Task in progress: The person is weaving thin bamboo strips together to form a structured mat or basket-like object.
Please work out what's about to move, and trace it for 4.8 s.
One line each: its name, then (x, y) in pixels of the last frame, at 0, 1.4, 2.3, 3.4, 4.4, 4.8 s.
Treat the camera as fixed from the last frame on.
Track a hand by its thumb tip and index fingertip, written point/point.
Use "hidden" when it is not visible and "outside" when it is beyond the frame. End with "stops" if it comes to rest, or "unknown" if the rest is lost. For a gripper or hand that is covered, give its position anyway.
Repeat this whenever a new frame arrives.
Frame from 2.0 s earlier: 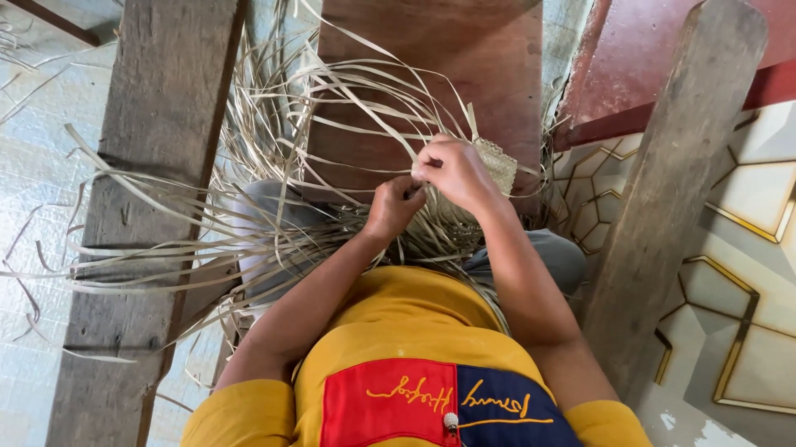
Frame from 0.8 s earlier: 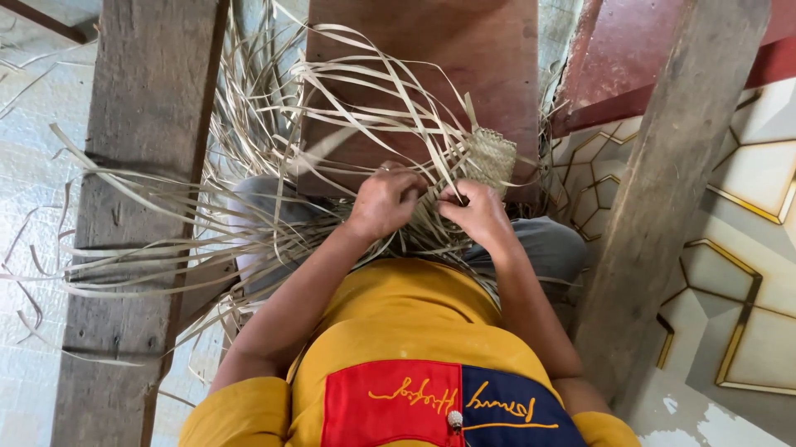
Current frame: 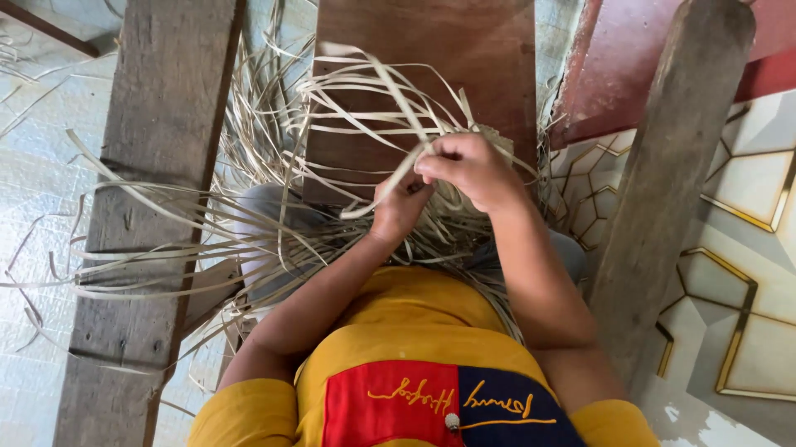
left hand: (432, 188)/(424, 182) (434, 182)/(435, 185) (432, 163)/(428, 165) (441, 179)/(435, 180) (438, 172)/(441, 170) (447, 174)/(448, 171)
right hand: (419, 169)/(426, 179) (446, 197)/(451, 214) (440, 168)/(455, 180) (442, 172)/(442, 173) (457, 176)/(471, 181) (450, 188)/(462, 192)

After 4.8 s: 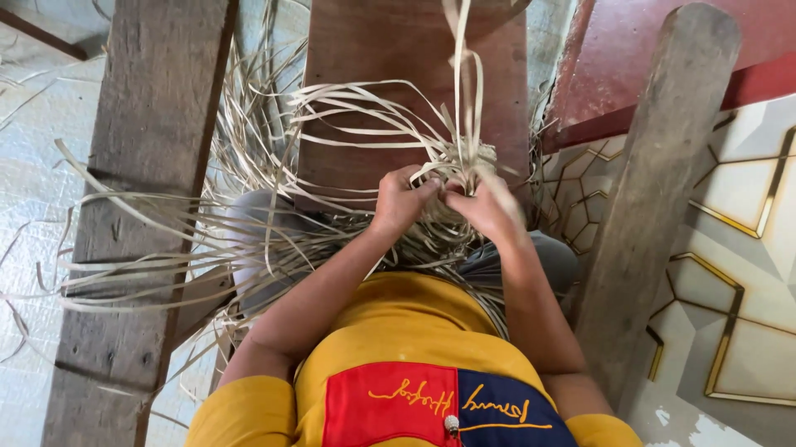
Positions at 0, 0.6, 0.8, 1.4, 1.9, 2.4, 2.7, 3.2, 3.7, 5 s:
left hand: (440, 183)/(441, 179) (436, 178)/(435, 178) (442, 176)/(435, 178) (441, 174)/(443, 168) (434, 179)/(433, 166) (439, 171)/(436, 171) (442, 163)/(436, 157) (443, 159)/(440, 153) (450, 174)/(442, 166) (457, 157)/(451, 147)
right hand: (443, 197)/(454, 201) (436, 158)/(460, 176) (442, 171)/(450, 182) (452, 187)/(473, 193) (460, 180)/(465, 194) (436, 158)/(456, 157) (452, 171)/(467, 168) (463, 171)/(483, 176) (447, 166)/(456, 170) (489, 222)/(486, 202)

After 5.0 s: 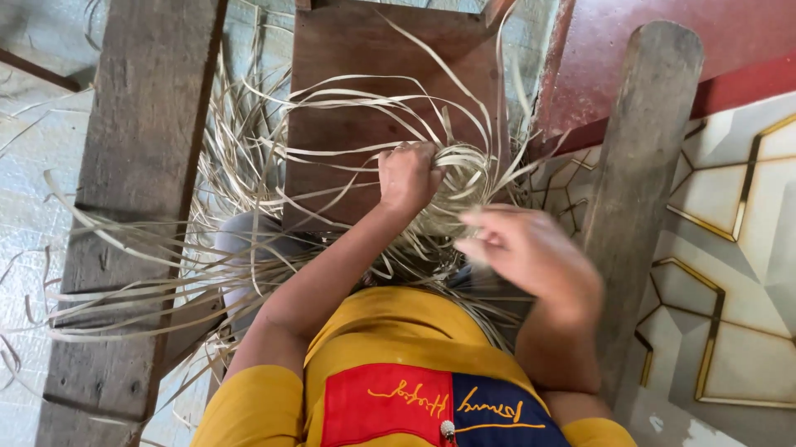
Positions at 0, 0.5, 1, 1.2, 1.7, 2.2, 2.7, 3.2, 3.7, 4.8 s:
partly woven bamboo basket with loose strip ends: (448, 196) (439, 197) (425, 193) (426, 195) (419, 200) (420, 208) (419, 205) (418, 207) (417, 210) (436, 197)
left hand: (440, 174)/(435, 164) (383, 90)/(390, 88) (281, 33)/(231, 16) (339, 134)/(317, 110) (361, 199)/(371, 194) (375, 213)/(376, 209) (349, 240)/(352, 239) (308, 291)/(304, 296) (369, 220)/(368, 215) (369, 181)/(380, 182)
right hand: (468, 238)/(464, 218) (487, 234)/(484, 242) (507, 225)/(516, 259) (486, 184)/(485, 189) (439, 197)/(439, 191) (436, 199)/(421, 177) (430, 202)/(421, 174) (429, 208)/(420, 176) (424, 197)/(409, 183) (409, 174)/(405, 176)

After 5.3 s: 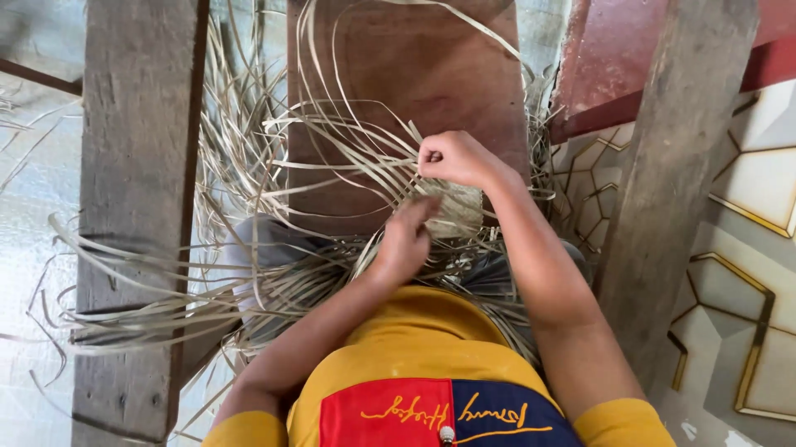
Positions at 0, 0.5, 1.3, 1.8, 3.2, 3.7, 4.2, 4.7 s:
partly woven bamboo basket with loose strip ends: (445, 206) (438, 215) (431, 223) (436, 223) (439, 214) stops
left hand: (420, 228)/(439, 205) (392, 163)/(397, 145) (383, 190)/(390, 186) (199, 62)/(171, 37) (384, 220)/(380, 218) (351, 244)/(357, 234) (413, 206)/(412, 202) (399, 209)/(392, 205)
right hand: (420, 172)/(427, 170) (424, 183)/(422, 176) (423, 191)/(422, 184) (425, 185)/(424, 187) (454, 204)/(443, 180) (451, 203)/(446, 174) stops

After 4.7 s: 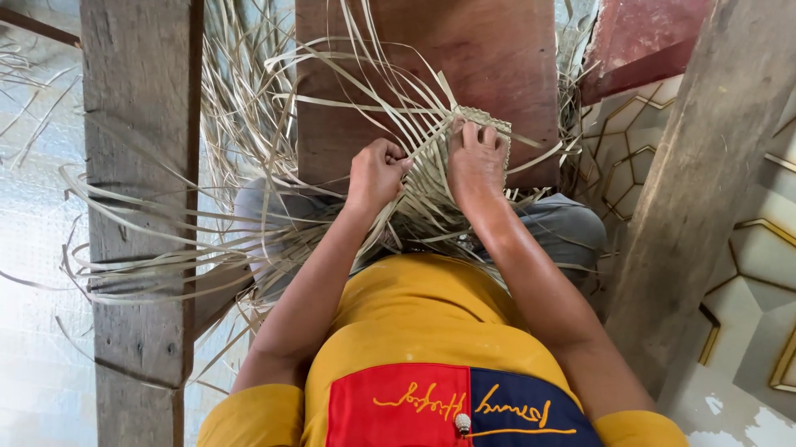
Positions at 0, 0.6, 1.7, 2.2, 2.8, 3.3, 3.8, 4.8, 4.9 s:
partly woven bamboo basket with loose strip ends: (453, 166) (454, 166) (454, 158) (455, 155) (454, 152) stops
left hand: (408, 163)/(401, 158) (407, 164)/(411, 163) (394, 185)/(395, 174) (397, 177)/(395, 175) (392, 174)/(392, 175) (383, 180)/(389, 176) (396, 174)/(394, 175) (386, 180)/(382, 185) (383, 185)/(379, 188)
right hand: (458, 156)/(458, 126) (472, 163)/(461, 133) (465, 154)/(471, 130) (464, 153)/(478, 126) stops

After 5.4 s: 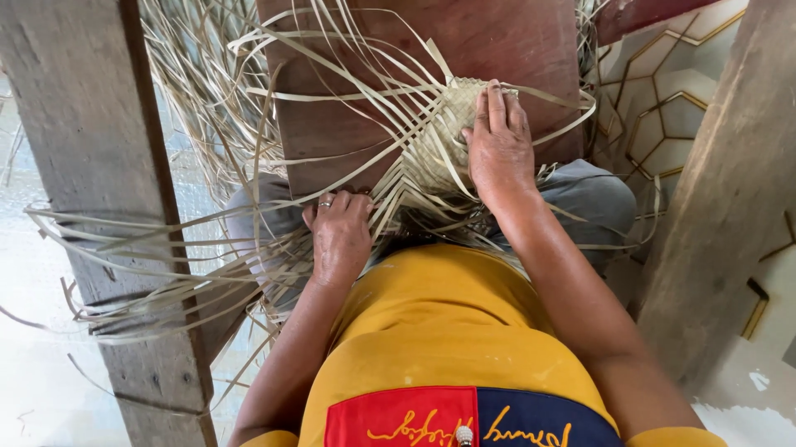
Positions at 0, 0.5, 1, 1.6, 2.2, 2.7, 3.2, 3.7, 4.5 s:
left hand: (368, 202)/(367, 206) (379, 192)/(385, 196) (357, 211)/(371, 206) (381, 201)/(381, 202) (383, 200)/(381, 199) (381, 199)/(379, 199) (376, 200)/(373, 200) (366, 203)/(372, 203) (349, 213)/(349, 215)

